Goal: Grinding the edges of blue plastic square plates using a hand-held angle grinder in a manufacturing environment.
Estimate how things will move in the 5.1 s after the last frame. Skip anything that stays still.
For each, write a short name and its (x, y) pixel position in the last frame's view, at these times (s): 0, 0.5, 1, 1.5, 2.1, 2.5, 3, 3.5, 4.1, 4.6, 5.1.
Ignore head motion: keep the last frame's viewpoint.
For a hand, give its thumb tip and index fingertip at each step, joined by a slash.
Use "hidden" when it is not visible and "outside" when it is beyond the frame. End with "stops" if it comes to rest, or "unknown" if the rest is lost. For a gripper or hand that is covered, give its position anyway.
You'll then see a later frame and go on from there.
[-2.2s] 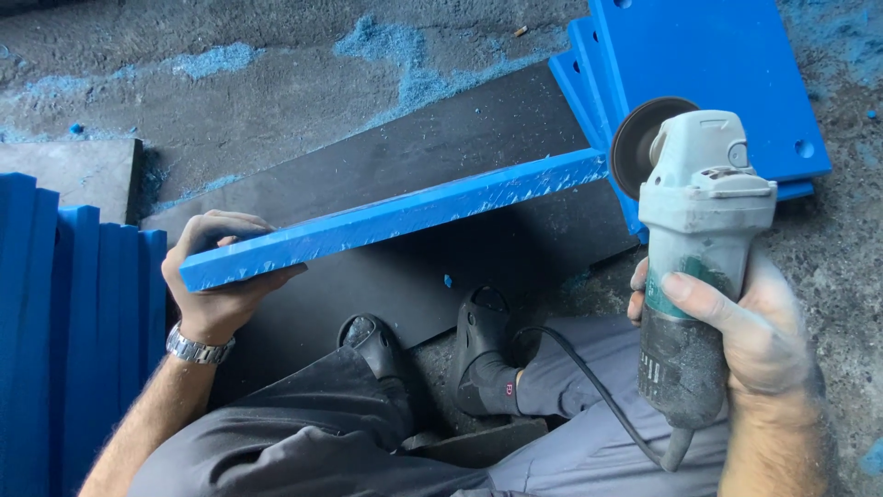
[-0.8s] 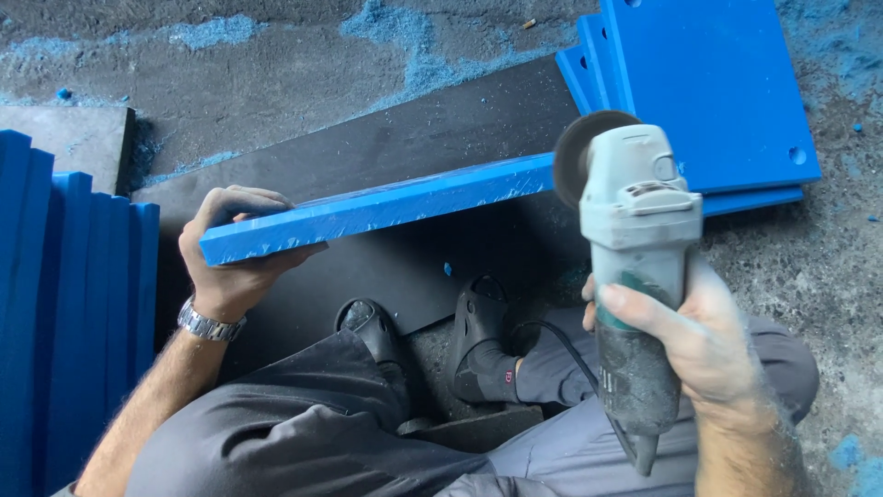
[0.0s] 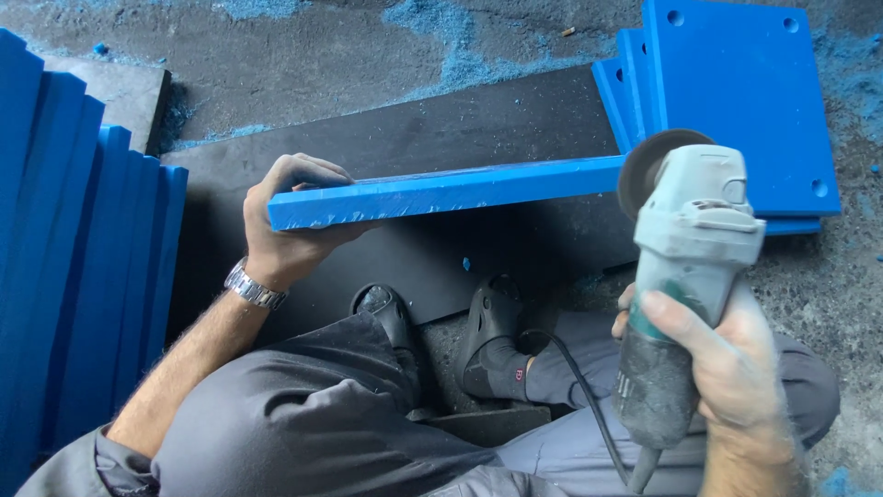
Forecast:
blue plastic square plate: (476, 189) (479, 192) (490, 194) (488, 202) (482, 207) (478, 204) (489, 200) (489, 197) (479, 199) (466, 123) (399, 131)
grey and teal angle grinder: (686, 276) (590, 280) (455, 303) (384, 312) (372, 317) (463, 348) (500, 328) (697, 309) (794, 309) (802, 292) (790, 292)
left hand: (372, 226)/(338, 181) (368, 226)/(335, 188) (362, 222)/(328, 184) (362, 226)/(328, 184) (360, 231)/(329, 178) (366, 234)/(331, 195) (366, 234)/(332, 200) (372, 233)/(342, 199) (376, 232)/(349, 195) (371, 122)/(332, 83) (561, 78)/(545, 49)
right hand: (645, 298)/(645, 259) (549, 314)/(556, 264) (432, 348)/(452, 279) (361, 354)/(387, 276) (346, 360)/(369, 277) (442, 388)/(448, 295) (514, 352)/(487, 315) (713, 326)/(659, 290) (824, 314)/(750, 288) (836, 294)/(772, 265) (827, 309)/(756, 272)

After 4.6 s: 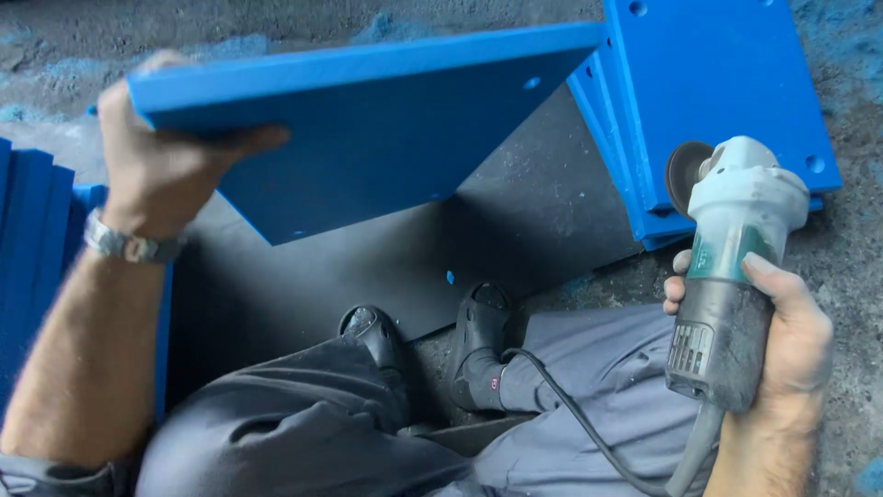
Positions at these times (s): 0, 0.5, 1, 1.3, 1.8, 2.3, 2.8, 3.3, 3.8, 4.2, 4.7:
blue plastic square plate: (379, 131) (328, 147) (405, 152) (426, 150) (425, 191) (432, 193) (430, 192) (415, 199) (411, 201) (411, 193) (410, 189)
grey and teal angle grinder: (731, 260) (719, 261) (706, 287) (684, 293) (606, 279) (369, 314) (482, 281) (566, 270) (486, 287) (635, 254) (386, 293)
left hand: (282, 141)/(236, 109) (479, 75)/(457, 50) (440, 139)/(442, 91) (308, 190)/(273, 156) (298, 238)/(256, 214) (297, 242)/(255, 220) (301, 242)/(256, 219) (297, 243)/(253, 217) (296, 241)/(251, 215) (293, 239)/(251, 213) (284, 238)/(240, 216)
right hand: (756, 258)/(706, 235) (747, 274)/(691, 245) (712, 307)/(683, 251) (685, 308)/(666, 259) (601, 295)/(586, 253) (355, 329)/(365, 297) (462, 290)/(468, 263) (559, 277)/(542, 261) (489, 308)/(491, 267) (622, 265)/(609, 236) (373, 327)/(389, 272)

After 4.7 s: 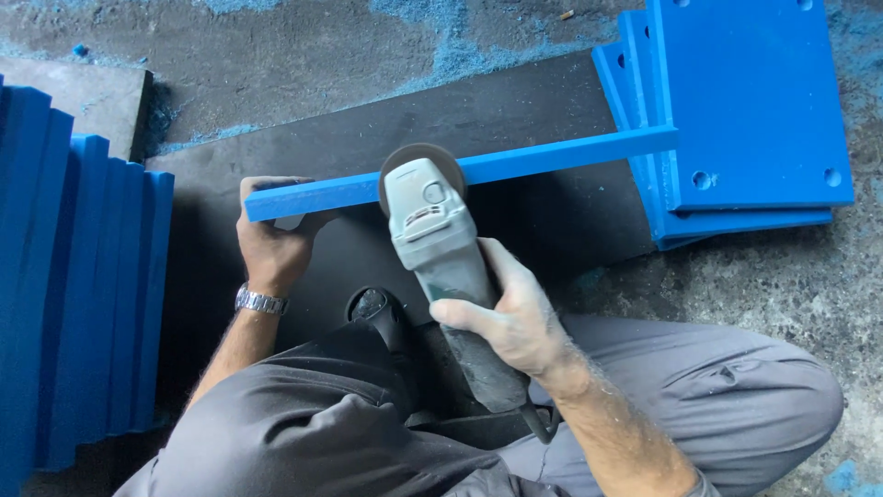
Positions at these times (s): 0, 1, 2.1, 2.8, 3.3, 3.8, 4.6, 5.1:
blue plastic square plate: (465, 171) (460, 164) (476, 177) (468, 172) (468, 173) (486, 164) (472, 147) (509, 158)
grey and teal angle grinder: (453, 276) (489, 264) (321, 293) (334, 304) (795, 236) (800, 289) (813, 295) (804, 300)
left hand: (333, 210)/(292, 184) (334, 204)/(285, 176) (342, 211)/(294, 176) (322, 208)/(287, 185) (340, 213)/(303, 188) (359, 177)/(312, 143) (597, 140)/(617, 77) (381, 195)/(336, 155)
right hand: (441, 310)/(454, 255) (470, 278)/(474, 241) (312, 298)/(320, 281) (331, 312)/(341, 285) (822, 226)/(760, 221) (831, 278)/(763, 267) (837, 296)/(767, 277) (824, 319)/(770, 259)

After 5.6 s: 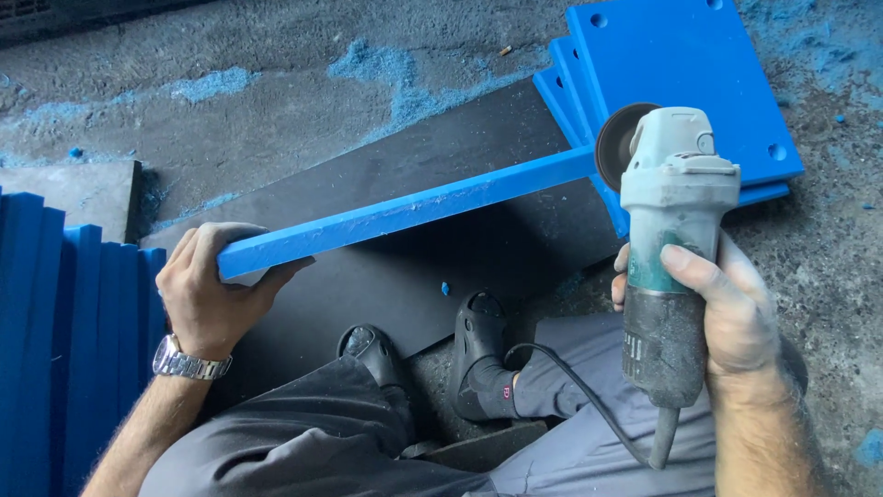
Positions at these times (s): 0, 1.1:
grey and teal angle grinder: (672, 248) (631, 269)
right hand: (669, 254)/(642, 225) (624, 276)/(601, 244)

